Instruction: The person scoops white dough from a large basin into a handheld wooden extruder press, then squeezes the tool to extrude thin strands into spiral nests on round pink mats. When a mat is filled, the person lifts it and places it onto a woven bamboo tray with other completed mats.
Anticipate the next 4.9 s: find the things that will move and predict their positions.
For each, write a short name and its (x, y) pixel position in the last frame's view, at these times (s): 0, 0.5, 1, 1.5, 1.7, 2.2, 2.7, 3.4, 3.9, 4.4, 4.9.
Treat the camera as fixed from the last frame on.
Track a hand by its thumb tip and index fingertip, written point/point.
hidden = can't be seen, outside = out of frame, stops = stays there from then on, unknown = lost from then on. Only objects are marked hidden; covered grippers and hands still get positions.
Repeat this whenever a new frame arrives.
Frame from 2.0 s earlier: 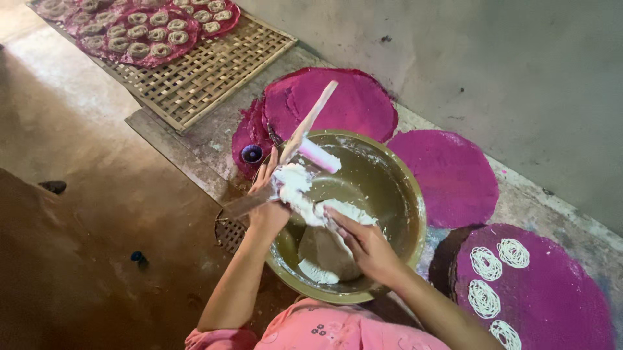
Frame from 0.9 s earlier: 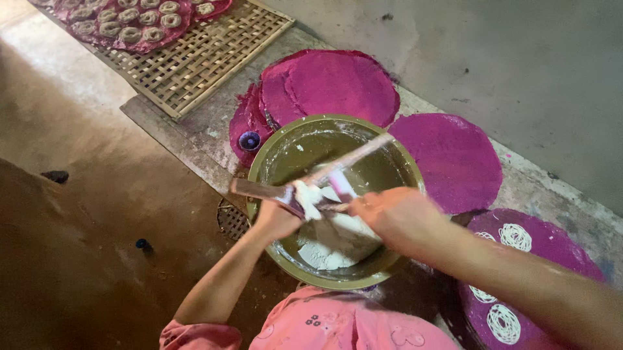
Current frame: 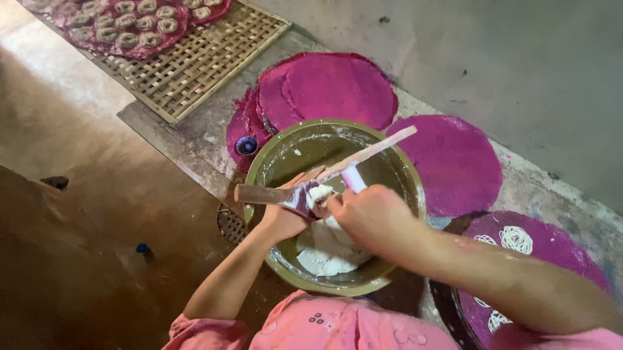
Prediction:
wooden extruder press: (310, 194) (284, 169) (272, 150) (414, 239) (437, 284) (547, 347) outside (552, 340) (556, 326) (548, 317) (555, 315)
flat wooden spatula: (323, 206) (316, 201) (307, 202) (307, 234) stops
round woven tray lined with a pink mat: (531, 282) (531, 282) (531, 282) (531, 282) (531, 282) (531, 282) (503, 285) (540, 294) stops
left hand: (329, 206)/(329, 181) (296, 176)/(289, 155) (282, 159)/(264, 139) (380, 280)/(398, 252) (408, 295)/(408, 262) outside/(521, 335) (442, 294)/(423, 254) (486, 227)/(538, 246) (499, 240)/(514, 236) (494, 224)/(505, 232) (500, 223)/(525, 233)
right hand: (350, 216)/(340, 205) (336, 222)/(325, 193) (350, 227)/(337, 208) (485, 226)/(478, 161) (518, 310)/(550, 239) outside outside outside outside outside outside

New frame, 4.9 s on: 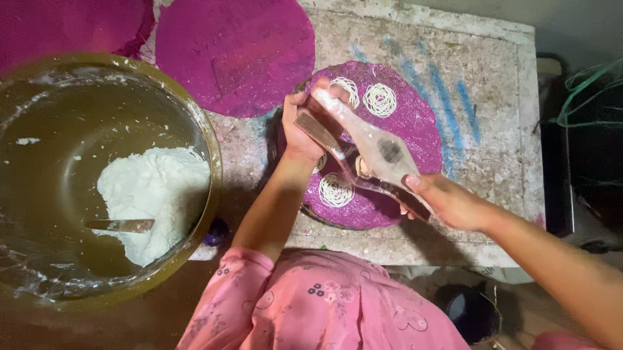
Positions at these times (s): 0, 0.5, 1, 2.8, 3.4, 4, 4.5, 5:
wooden extruder press: (378, 158) (390, 154) (393, 156) (398, 142) (416, 121) (426, 103) (434, 102) (453, 134)
left hand: (301, 93)/(325, 91) (320, 161)/(318, 135) (302, 82)/(341, 73) (315, 115)/(332, 99) (345, 49)/(363, 69) (359, 30)/(380, 43) (373, 97)/(372, 101) (393, 50)/(411, 77)
right hand: (411, 178)/(407, 211) (419, 177)/(399, 190) (432, 167)/(408, 194) (436, 162)/(418, 190) (447, 133)/(446, 173) (455, 120)/(448, 144) (457, 126)/(451, 147) (484, 153)/(475, 192)

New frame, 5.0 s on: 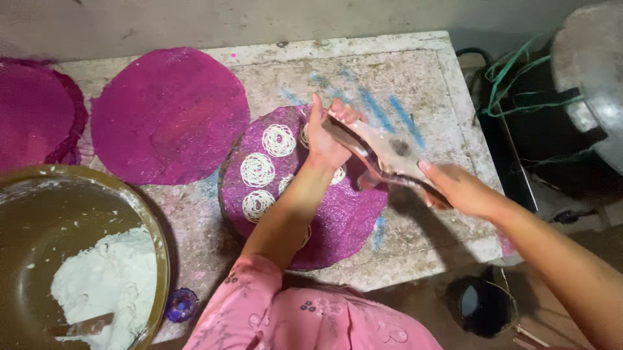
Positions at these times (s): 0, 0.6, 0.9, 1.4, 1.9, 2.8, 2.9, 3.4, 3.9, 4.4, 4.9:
wooden extruder press: (387, 154) (379, 147) (390, 144) (395, 138) (370, 141) outside outside outside outside outside outside
flat wooden spatula: (84, 327) (84, 327) (84, 327) (84, 327) (84, 327) (84, 327) (84, 327) (84, 327) (84, 327) (104, 305) (85, 308)
left hand: (311, 92)/(333, 112) (309, 90)/(327, 111) (320, 92)/(336, 110) (351, 127)/(365, 141) (349, 173)/(359, 140) outside/(33, 334) outside/(95, 328) (30, 332)/(8, 329) outside outside outside
right hand: (421, 164)/(426, 200) (410, 159)/(409, 178) (423, 155)/(429, 172) (424, 158)/(425, 168) (406, 188)/(407, 178) (177, 347)/(180, 307) (160, 286)/(150, 267) outside outside (141, 290)/(135, 271) (123, 277)/(126, 273)

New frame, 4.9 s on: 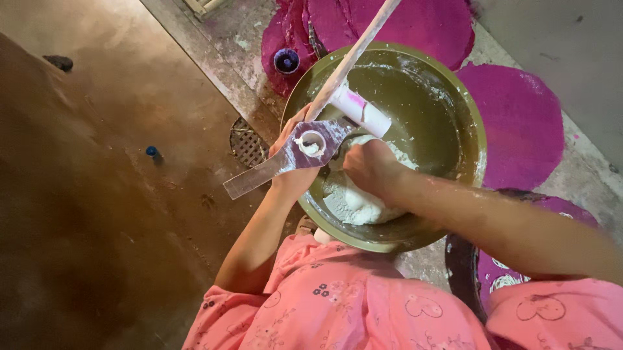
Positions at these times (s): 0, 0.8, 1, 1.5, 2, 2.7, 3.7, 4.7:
wooden extruder press: (316, 134) (362, 156) (367, 161) (362, 149) (337, 110) (299, 77) (515, 316) outside
flat wooden spatula: (365, 176) (426, 178) (382, 175) (376, 169) (370, 157) (350, 171) (359, 178) (359, 178)
round woven tray lined with a pink mat: (535, 258) (535, 258) (535, 258) (535, 258) (535, 258) (535, 258) (535, 258) (529, 274)
left hand: (329, 140)/(317, 108) (356, 170)/(363, 132) (388, 193)/(385, 154) (370, 172)/(374, 136) (344, 120)/(342, 94) (316, 96)/(302, 60) (490, 332)/(522, 321) (516, 222)/(537, 189)
right hand: (373, 178)/(373, 176) (449, 187)/(441, 175) (406, 195)/(406, 185) (417, 190)/(413, 179) (384, 177)/(382, 146) (370, 185)/(375, 157) outside/(564, 342) outside

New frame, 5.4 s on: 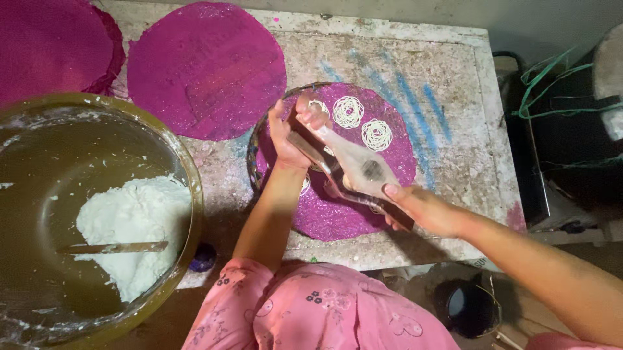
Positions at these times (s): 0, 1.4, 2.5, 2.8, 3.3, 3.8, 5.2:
wooden extruder press: (358, 173) (390, 156) (326, 192) (334, 175) (345, 167) (397, 176) (474, 192)
left hand: (279, 104)/(298, 115) (320, 165)/(319, 147) (236, 142)/(262, 152) (249, 132)/(271, 137) (289, 165)/(300, 166) (304, 205)/(311, 187) (321, 173)/(336, 158)
right hand: (390, 186)/(390, 225) (416, 177)/(410, 196) (358, 197)/(373, 228) (367, 184)/(380, 208) (375, 183)/(377, 202) (441, 216)/(393, 211) (504, 235)/(444, 217)

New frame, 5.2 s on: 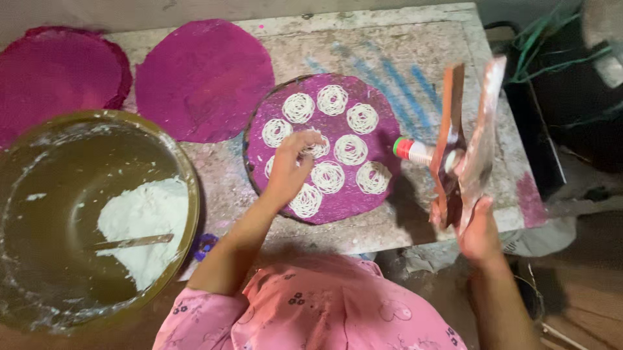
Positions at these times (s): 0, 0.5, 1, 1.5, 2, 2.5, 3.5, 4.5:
wooden extruder press: (462, 160) (482, 169) (494, 170) (490, 171) (477, 177) (324, 165) (303, 138) (285, 127)
round pink mat: (204, 81) (204, 81) (204, 79) (283, 64) (327, 143) stops
left hand: (308, 159)/(320, 143) (226, 133)/(220, 117) (227, 117)/(223, 113) (293, 86)/(285, 86) (355, 195)/(344, 192) (224, 114)/(255, 124) (215, 110)/(240, 114) (202, 93)/(220, 96)
right hand: (495, 199)/(438, 191) (507, 201)/(460, 190) (506, 206)/(470, 178) (499, 205)/(466, 183) (488, 213)/(456, 192) (364, 162)/(372, 197) (333, 142)/(350, 154) (318, 121)/(336, 146)

